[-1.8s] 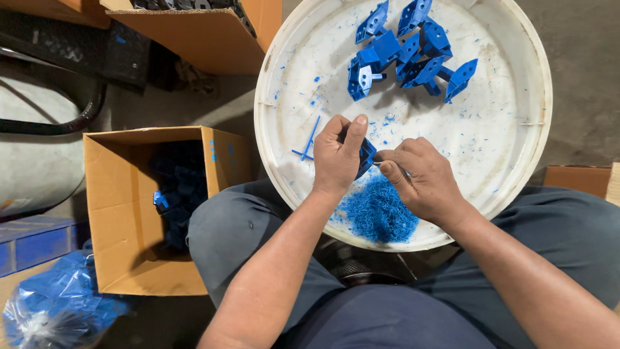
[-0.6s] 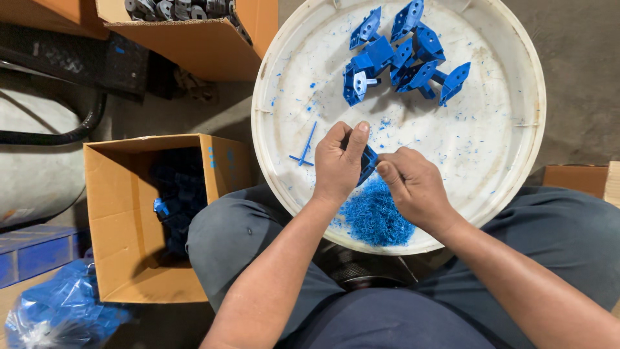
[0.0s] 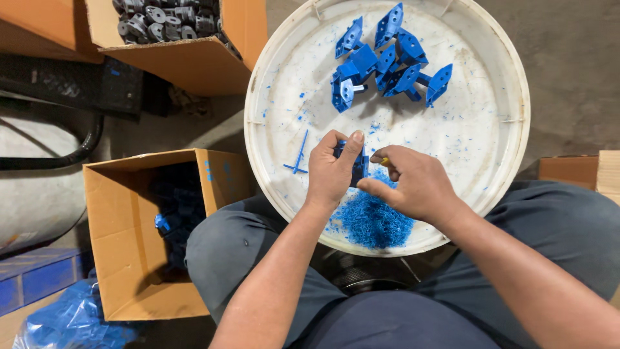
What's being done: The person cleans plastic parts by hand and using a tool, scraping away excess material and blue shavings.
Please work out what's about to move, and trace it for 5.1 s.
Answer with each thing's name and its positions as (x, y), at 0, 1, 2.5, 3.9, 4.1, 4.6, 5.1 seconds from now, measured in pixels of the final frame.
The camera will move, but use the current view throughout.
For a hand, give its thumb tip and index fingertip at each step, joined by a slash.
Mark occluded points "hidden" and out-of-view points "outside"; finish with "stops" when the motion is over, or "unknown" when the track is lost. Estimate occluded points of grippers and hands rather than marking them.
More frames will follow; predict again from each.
blue plastic housing part: (357, 165) (346, 176) (353, 168) (350, 156) (347, 156) (344, 155) (346, 164)
yellow utility knife: (382, 160) (365, 175) (372, 173) (373, 167) (370, 168) (365, 169) (371, 147)
left hand: (360, 135)/(356, 152) (352, 146)/(348, 163) (353, 135)/(347, 157) (328, 131)/(337, 147) (325, 132)/(335, 147) (322, 132)/(331, 145) (339, 133)/(337, 147)
right hand: (363, 185)/(378, 158) (343, 207)/(370, 183) (349, 195)/(376, 181) (351, 175)/(371, 181) (348, 175)/(369, 181) (344, 173)/(364, 182) (374, 143)/(374, 148)

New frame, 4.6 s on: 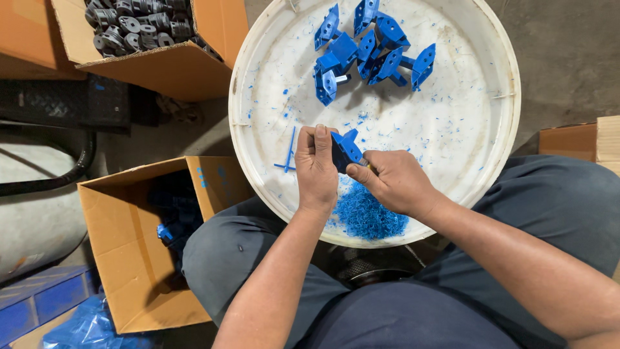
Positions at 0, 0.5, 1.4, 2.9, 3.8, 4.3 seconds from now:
blue plastic housing part: (346, 151) (348, 160) (351, 161) (375, 148) (374, 159) (372, 153)
yellow utility knife: (369, 164) (373, 141) (380, 171) (404, 147) (391, 172) (402, 150)
left hand: (320, 130)/(331, 143) (338, 129)/(338, 143) (341, 131)/(341, 145) (369, 133)/(367, 132) (359, 134)/(361, 141) (354, 136)/(363, 130)
right hand: (347, 170)/(369, 177) (375, 136)/(376, 141) (370, 183)/(375, 171) (379, 171)/(396, 151) (373, 182)/(399, 183) (392, 162)/(389, 159)

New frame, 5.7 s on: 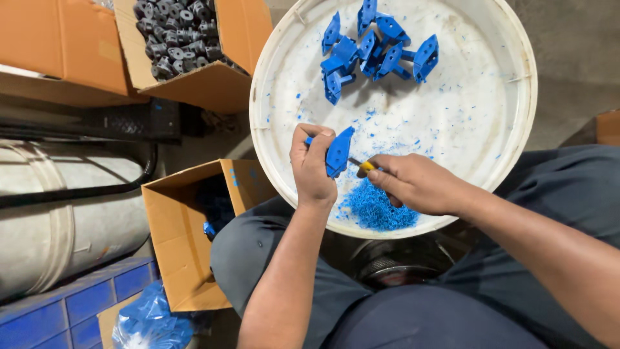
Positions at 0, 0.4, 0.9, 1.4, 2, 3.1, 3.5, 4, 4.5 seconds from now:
yellow utility knife: (368, 168) (360, 178) (362, 172) (358, 182) (360, 172) (373, 149) (360, 170) (358, 168) (360, 159)
left hand: (325, 133)/(325, 138) (336, 139)/(333, 143) (335, 142)/(331, 146) (334, 141)/(332, 145) (330, 138)/(328, 143) (333, 131)/(334, 135) (333, 140)/(330, 144) (329, 137)/(327, 144) (327, 133)/(324, 147)
right hand: (372, 175)/(369, 178) (360, 183)/(361, 186) (365, 184)/(364, 176) (368, 198)/(355, 180) (365, 188)/(363, 172) (376, 158)/(370, 159) (366, 177)/(367, 182) (363, 180)/(361, 166) (364, 171)/(365, 161)

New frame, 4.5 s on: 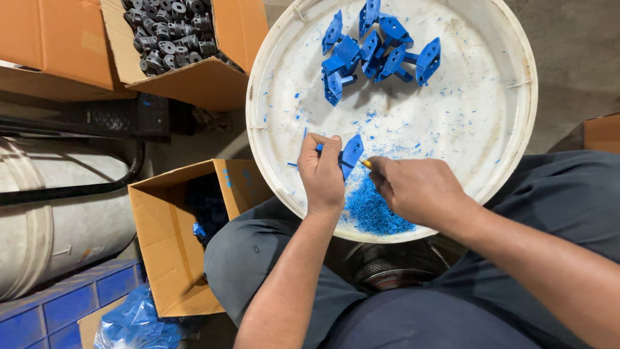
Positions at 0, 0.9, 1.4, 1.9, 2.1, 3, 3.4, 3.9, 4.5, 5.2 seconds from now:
blue plastic housing part: (349, 156) (348, 157) (339, 157) (358, 144) (334, 132) (341, 154) (339, 152) (339, 150) (339, 148) (334, 146)
yellow utility knife: (368, 164) (362, 166) (382, 140) (389, 152) (380, 113) (362, 162) (360, 160) (360, 160) (359, 147) (362, 150)
left hand: (336, 137)/(333, 151) (332, 138)/(330, 152) (327, 134)/(327, 142) (376, 160)/(351, 121) (363, 145)/(338, 120) (359, 181)/(355, 145) (360, 175)/(354, 143) (362, 172)/(352, 144) (372, 154)/(348, 135) (359, 165)/(346, 133)
right hand: (373, 176)/(373, 166) (368, 176)/(365, 159) (370, 154)/(368, 147) (374, 134)/(378, 150) (381, 127)/(370, 121) (369, 167)/(372, 153) (369, 165)/(369, 152) (370, 164)/(370, 156) (369, 155)/(364, 144) (365, 154)/(366, 148)

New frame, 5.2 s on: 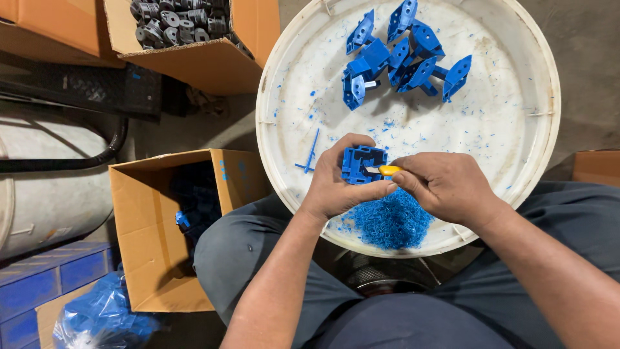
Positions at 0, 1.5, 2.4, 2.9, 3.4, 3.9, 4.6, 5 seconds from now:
left hand: (390, 189)/(376, 152) (392, 188)/(378, 157) (383, 179)/(374, 148) (383, 180)/(374, 151) (384, 181)/(376, 151) (384, 181)/(376, 151) (399, 181)/(379, 155) (400, 173)/(375, 150)
right hand: (395, 176)/(393, 168) (394, 178)/(392, 171) (395, 167)/(402, 174) (397, 167)/(405, 175) (395, 169)/(402, 175) (396, 169)/(403, 176) (400, 175)/(390, 153) (396, 168)/(391, 162)

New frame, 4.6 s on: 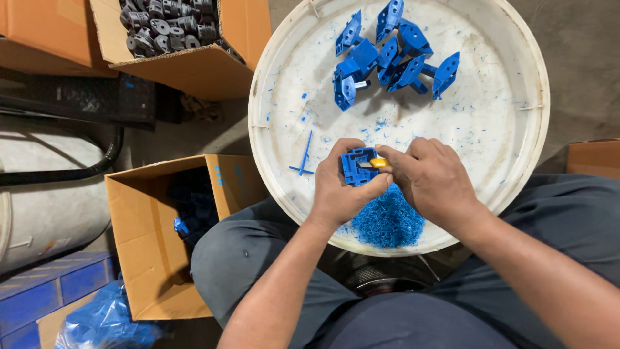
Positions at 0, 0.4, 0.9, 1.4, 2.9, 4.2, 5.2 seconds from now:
yellow utility knife: (379, 163) (377, 162) (376, 165) (373, 172) (378, 163) (376, 179) (377, 182)
left hand: (390, 179)/(369, 154) (391, 172)/(365, 149) (395, 180)/(367, 151) (392, 182)/(367, 156) (386, 177)/(363, 152) (379, 192)/(372, 162) (374, 199)/(371, 164)
right hand: (391, 173)/(380, 151) (387, 167)/(382, 160) (388, 164)/(383, 170) (388, 173)/(387, 175) (391, 173)/(381, 158) (384, 184)/(387, 182) (383, 190)/(387, 175)

